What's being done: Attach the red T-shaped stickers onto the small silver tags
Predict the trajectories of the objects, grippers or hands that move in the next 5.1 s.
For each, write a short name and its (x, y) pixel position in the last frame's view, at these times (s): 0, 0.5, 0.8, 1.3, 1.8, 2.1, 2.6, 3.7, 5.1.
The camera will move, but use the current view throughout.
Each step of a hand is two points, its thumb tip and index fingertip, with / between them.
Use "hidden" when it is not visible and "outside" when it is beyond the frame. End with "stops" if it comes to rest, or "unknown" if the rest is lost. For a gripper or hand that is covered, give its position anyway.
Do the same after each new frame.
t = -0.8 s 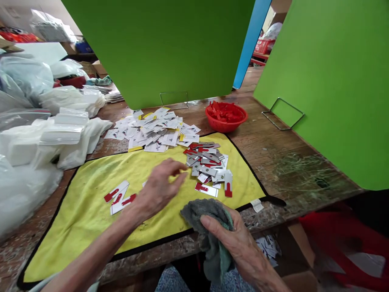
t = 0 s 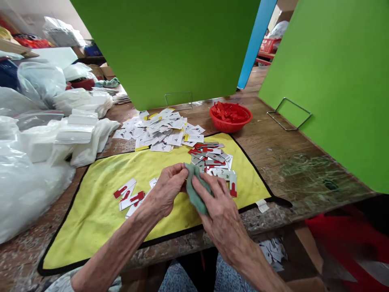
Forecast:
gray-green wiping cloth: (197, 188) (195, 232) (216, 227) (212, 205) (209, 201) (196, 216) (226, 233) hidden (202, 211)
silver tag with red T sticker: (185, 167) (167, 197) hidden hidden hidden hidden hidden hidden hidden
silver tag with red T sticker: hidden hidden hidden (191, 179) (186, 183) (188, 191) hidden hidden hidden
silver tag with red T sticker: (213, 189) (213, 189) (213, 189) (213, 189) (213, 189) (213, 189) (213, 189) hidden (192, 185)
left hand: (201, 169)/(191, 177) (174, 180)/(166, 190) (209, 169)/(198, 165) (195, 180)/(189, 180) (183, 177)/(179, 178) (186, 184)/(181, 189) (215, 182)/(211, 174) (193, 178)/(189, 184) (201, 180)/(193, 185)
right hand: (204, 200)/(190, 179) (187, 215)/(191, 205) (206, 213)/(206, 201) (205, 189)/(201, 185) (208, 191)/(203, 190) (184, 201)/(187, 206) (223, 209)/(220, 222) unknown

